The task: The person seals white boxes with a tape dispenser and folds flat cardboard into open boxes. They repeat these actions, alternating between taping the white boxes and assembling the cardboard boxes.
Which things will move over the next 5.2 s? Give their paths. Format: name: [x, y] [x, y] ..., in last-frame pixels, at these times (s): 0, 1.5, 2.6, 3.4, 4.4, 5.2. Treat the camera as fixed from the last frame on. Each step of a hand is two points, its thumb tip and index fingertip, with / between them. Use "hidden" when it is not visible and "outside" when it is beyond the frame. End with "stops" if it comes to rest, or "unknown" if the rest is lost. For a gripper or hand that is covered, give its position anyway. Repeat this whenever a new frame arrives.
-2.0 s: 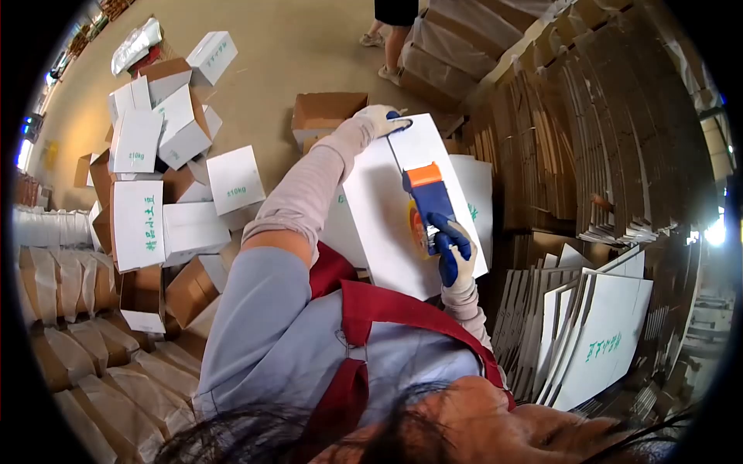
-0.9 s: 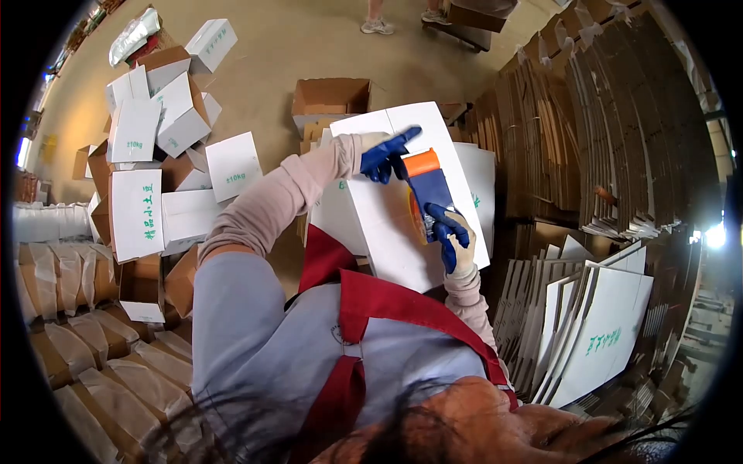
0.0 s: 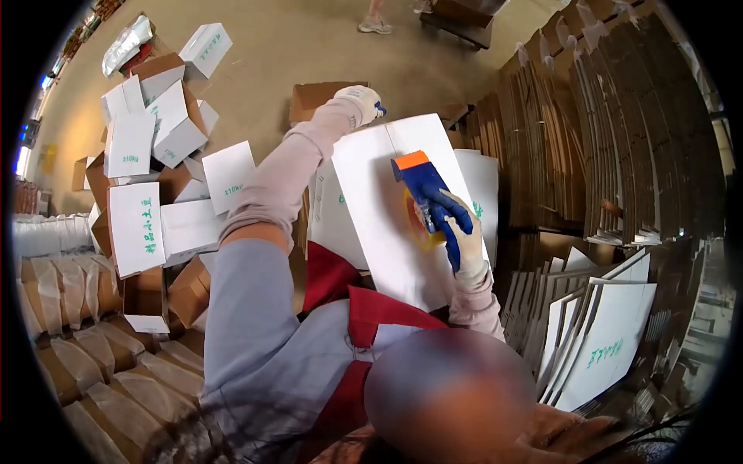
blue and orange tape dispenser: [423, 195] [452, 322] [415, 308] [563, 298] [544, 211] [528, 245]
white cardboard box with green print: [404, 209] [412, 197] hidden [90, 264] stops
white cardboard box with green print: [478, 203] [478, 203] [404, 209] [435, 244] [429, 204] [410, 209]
left hand: [378, 114]/[372, 108] [458, 307]/[484, 293] [405, 163]/[406, 136] [397, 233]/[404, 203] [376, 276]/[392, 249] [427, 261]/[421, 235]
right hand: [443, 217]/[433, 193] [464, 330]/[460, 322] [425, 323]/[420, 311] [564, 340]/[564, 318] [521, 226]/[528, 217] [494, 260]/[500, 254]

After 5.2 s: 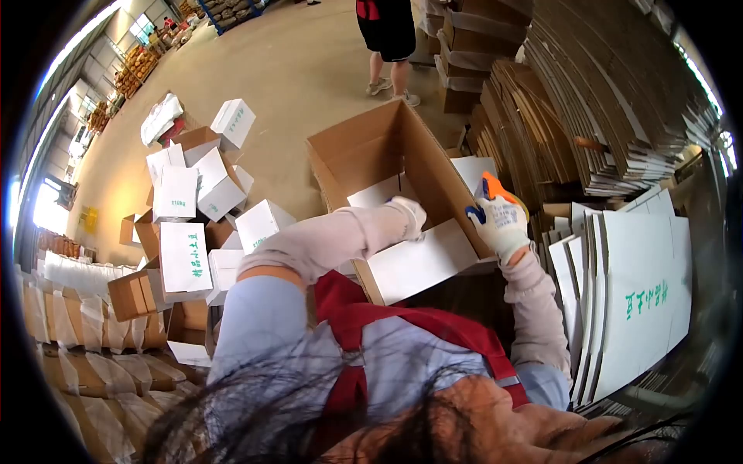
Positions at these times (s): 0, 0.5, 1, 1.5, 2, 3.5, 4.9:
blue and orange tape dispenser: [499, 194] [443, 209] [429, 184] [398, 197] [395, 191] [417, 258] [547, 230]
white cardboard box with green print: [401, 203] [391, 209] [398, 217] [400, 215] [403, 217] [343, 205] hidden
white cardboard box with green print: [474, 176] [474, 176] [474, 176] [474, 176] [474, 176] [474, 176] [417, 221]
left hand: [419, 239]/[412, 220] [363, 181]/[361, 172] [396, 134]/[384, 131] [378, 165]/[377, 179] [380, 162]/[381, 165] [259, 155]/[245, 159] [374, 201]/[381, 182]
right hand: [469, 214]/[478, 211] [413, 247]/[418, 233] [437, 221]/[434, 207] [412, 228]/[405, 219] [411, 225]/[404, 214] [405, 247]/[405, 247] [561, 272]/[561, 251]

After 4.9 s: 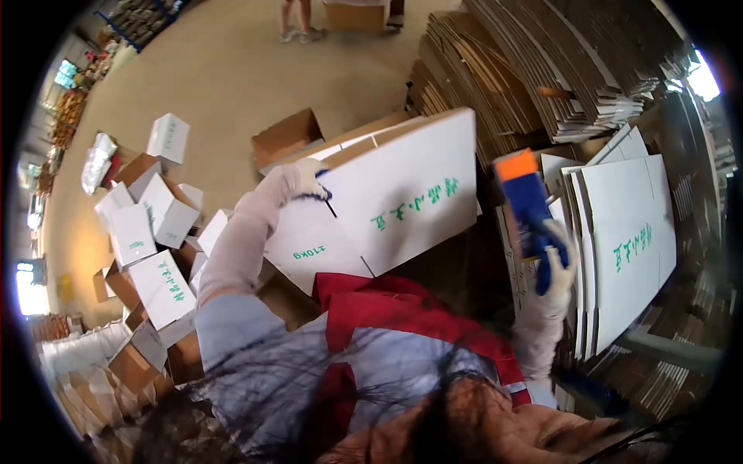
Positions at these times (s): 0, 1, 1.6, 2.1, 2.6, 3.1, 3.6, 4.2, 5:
blue and orange tape dispenser: [526, 203] [402, 98] [464, 167] [471, 172] [425, 196] [359, 176] [360, 190] [351, 172] [427, 296]
white cardboard box with green print: [377, 203] [350, 172] [352, 184] [363, 182] [344, 191] [358, 202] [362, 192] [374, 200] [371, 200]
left hand: [327, 199]/[329, 175] [330, 245]/[333, 221] [426, 283]/[417, 241] [379, 165]/[383, 132] [284, 127]/[274, 107] [341, 110]/[330, 110] [340, 165]/[335, 162] [318, 138]/[315, 136] [347, 121]/[332, 120]
right hand: [547, 248]/[545, 224] [392, 128]/[404, 115] [445, 196]/[453, 185] [449, 197]/[457, 187] [403, 236]/[400, 219] [378, 218]/[371, 200] [377, 226]/[371, 213] [368, 190]/[357, 172] [428, 289]/[424, 276]

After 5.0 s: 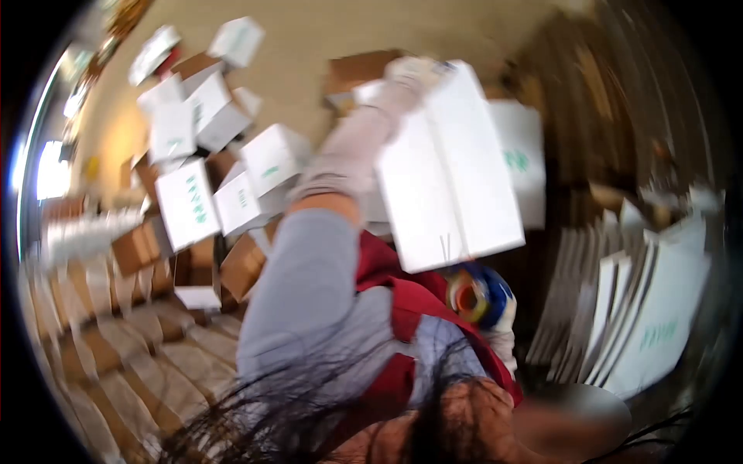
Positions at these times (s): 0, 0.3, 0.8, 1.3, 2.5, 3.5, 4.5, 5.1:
blue and orange tape dispenser: [476, 296] [466, 236] [407, 192] [473, 264] [454, 82] [562, 170] [511, 179] [447, 162]
white cardboard box with green print: [447, 168] [329, 155] [139, 193] stops
white cardboard box with green print: [518, 160] [518, 160] [518, 160] [442, 166] [411, 198] [450, 181] [424, 168] [438, 165]
left hand: [456, 79]/[437, 71] [276, 80]/[271, 79] [321, 109]/[310, 94] [417, 143]/[426, 116] [378, 161]/[380, 158] [481, 293]/[473, 264] [382, 78]/[369, 53] [423, 64]/[412, 65]
right hand: [480, 289]/[481, 274] [455, 219]/[452, 217] [424, 203]/[415, 193] [478, 278]/[479, 267] [409, 129]/[426, 109] [521, 184]/[533, 174] [480, 213]/[476, 193] [459, 207]/[454, 185]

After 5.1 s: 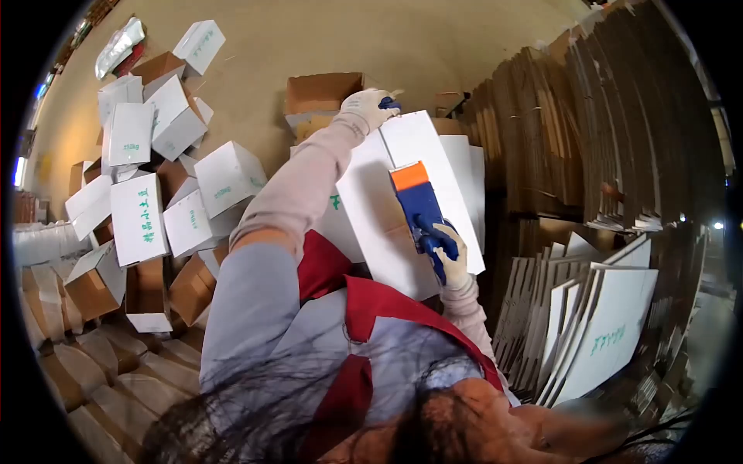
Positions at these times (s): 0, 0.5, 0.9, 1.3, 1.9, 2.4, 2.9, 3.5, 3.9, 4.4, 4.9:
blue and orange tape dispenser: [418, 206] [420, 209] [414, 192] [429, 245] [463, 314] [298, 260] [501, 282] [598, 390] [705, 273] [728, 195] [728, 194]
white cardboard box with green print: [406, 206] [401, 203] [402, 208] [408, 215] [405, 214] [114, 197] stops
stack of flat white boxes: [601, 331] [601, 331] [601, 331] [601, 331] [601, 331] [601, 331] [601, 331] [601, 334] [610, 324] [604, 310] [591, 318]
left hand: [401, 104]/[387, 102] [405, 172]/[398, 185] [370, 122]/[363, 123] [415, 126]/[399, 117] [412, 125]/[390, 116] unknown
right hand: [429, 249]/[423, 228] [434, 251]/[425, 232] [431, 218]/[425, 193] [448, 281]/[447, 260] [468, 304]/[465, 291] [333, 264]/[312, 255] [520, 324]/[518, 303] [587, 421]/[604, 410] [700, 328]/[712, 320] unknown

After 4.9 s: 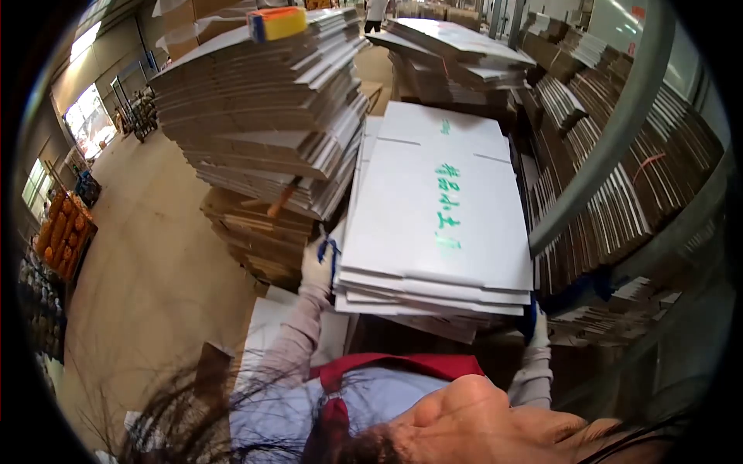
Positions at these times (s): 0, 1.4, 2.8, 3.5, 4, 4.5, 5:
stack of flat white boxes: [435, 209] [415, 276] [301, 431] [282, 399] [281, 404] [288, 375] [288, 375]
stack of flat white boxes: [435, 327] [435, 327] [435, 327] [435, 327] [435, 327] [426, 243] [433, 238]
left hand: [330, 245]/[324, 237] [327, 272]/[354, 275] [220, 443]/[238, 435] [243, 403]/[232, 394] [236, 395]/[226, 381] [294, 297]/[289, 280] [362, 257]/[356, 259]
right hand: [519, 313]/[526, 297] [539, 306]/[525, 304] [473, 431]/[458, 427] [339, 422]/[327, 426] [350, 367]/[341, 367] [501, 318]/[486, 314] [498, 281]/[481, 279]

